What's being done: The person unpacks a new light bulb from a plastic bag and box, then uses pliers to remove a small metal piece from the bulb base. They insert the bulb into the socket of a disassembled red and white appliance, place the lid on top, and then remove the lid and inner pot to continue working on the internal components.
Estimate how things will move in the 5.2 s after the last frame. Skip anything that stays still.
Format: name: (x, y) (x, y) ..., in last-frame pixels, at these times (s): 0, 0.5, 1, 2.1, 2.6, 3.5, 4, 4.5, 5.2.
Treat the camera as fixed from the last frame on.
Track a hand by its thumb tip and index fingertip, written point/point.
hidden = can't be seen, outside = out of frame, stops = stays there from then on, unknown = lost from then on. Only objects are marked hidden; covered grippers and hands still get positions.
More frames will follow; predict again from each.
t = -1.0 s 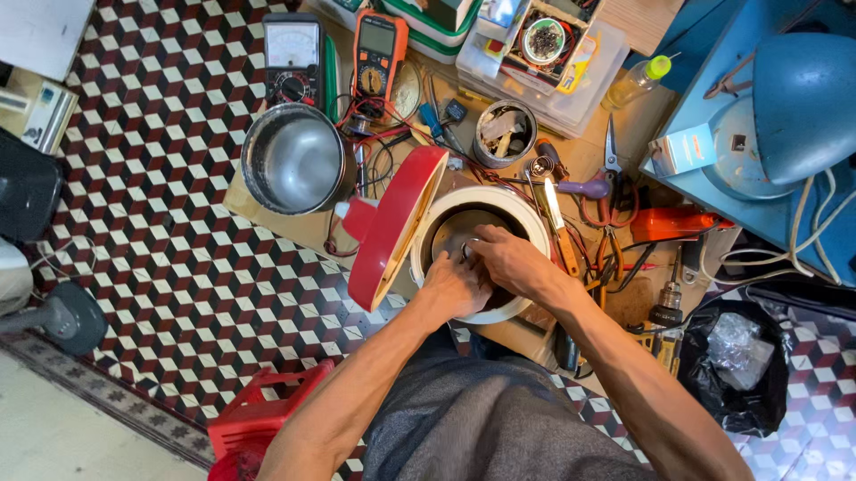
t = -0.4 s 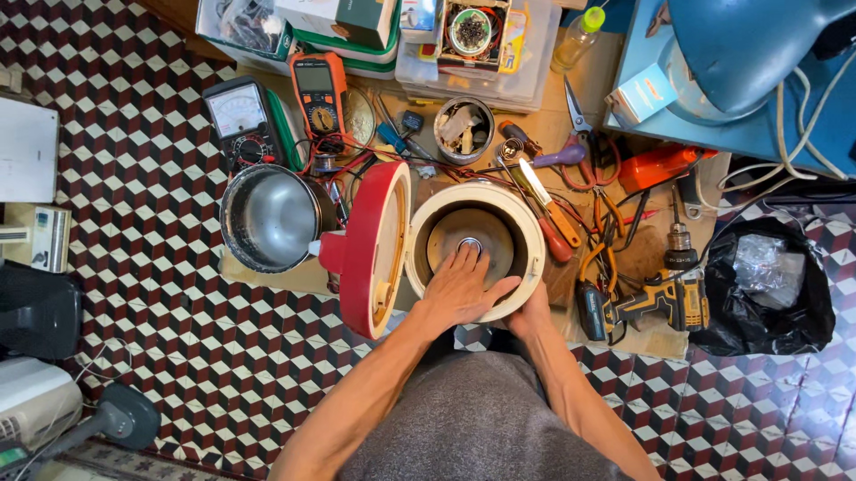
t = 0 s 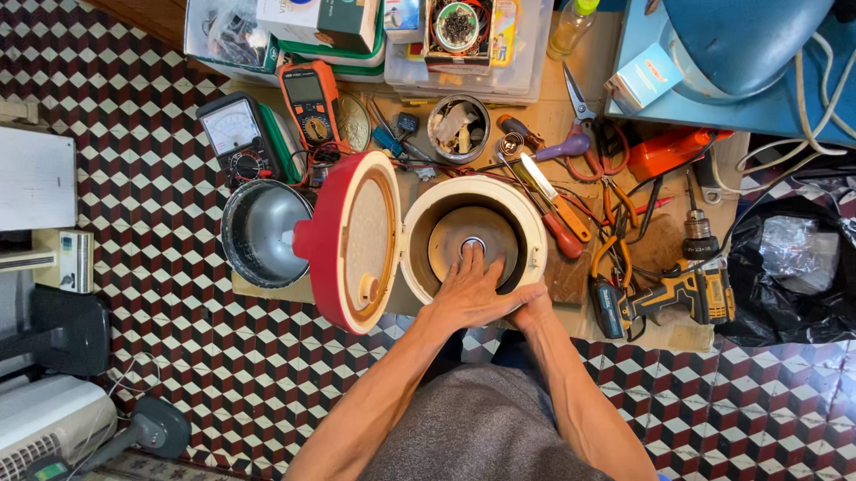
red and white rice cooker: (457, 247) (440, 257) (478, 278) (404, 259) (415, 255) (413, 257) (416, 261) (432, 262) (490, 259)
left hand: (536, 292)/(497, 256) (513, 287)/(496, 314) (518, 302)/(533, 298) (364, 274)/(407, 243) (364, 269)/(406, 240) (353, 270)/(387, 241) (359, 270)/(396, 242) (375, 275)/(404, 253) (471, 314)/(481, 252)
right hand: (530, 259)/(505, 249) (522, 261)/(501, 257) (566, 246)/(545, 257) (443, 252)/(472, 225) (495, 237)/(487, 228) (481, 265)/(477, 252) (477, 261)/(479, 249) (491, 252)/(494, 244) (571, 252)/(571, 234)

